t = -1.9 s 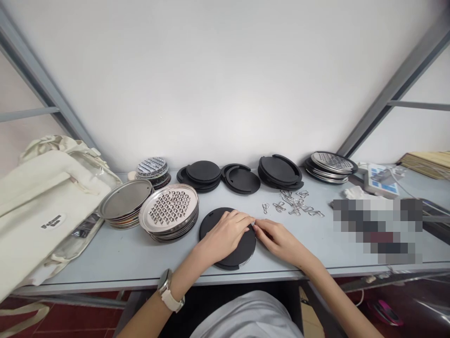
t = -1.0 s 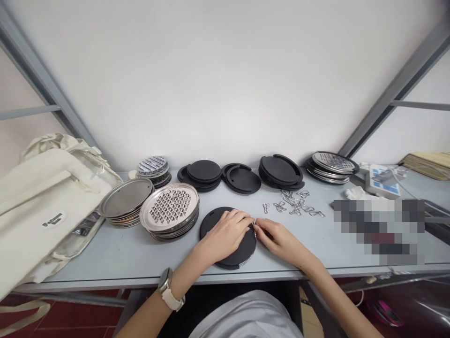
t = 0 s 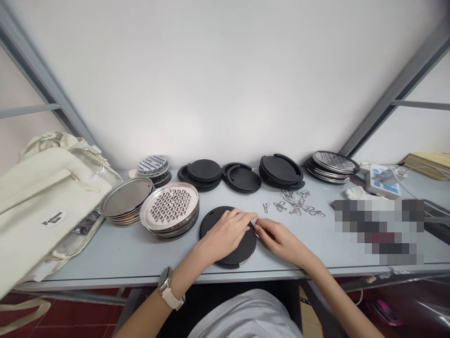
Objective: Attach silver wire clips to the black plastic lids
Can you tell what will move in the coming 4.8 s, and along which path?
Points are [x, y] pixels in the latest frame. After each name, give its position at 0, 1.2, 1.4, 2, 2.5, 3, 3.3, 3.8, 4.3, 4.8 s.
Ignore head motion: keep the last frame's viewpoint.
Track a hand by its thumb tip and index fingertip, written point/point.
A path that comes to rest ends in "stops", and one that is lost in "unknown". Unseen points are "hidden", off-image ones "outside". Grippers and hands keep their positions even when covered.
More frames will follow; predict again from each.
left hand: [249, 228]/[259, 219] [251, 228]/[258, 224] [251, 229]/[258, 225] [253, 232]/[258, 228] [252, 233]/[258, 225] [252, 232]/[255, 229] [252, 232]/[256, 229] [251, 233]/[260, 228] stops

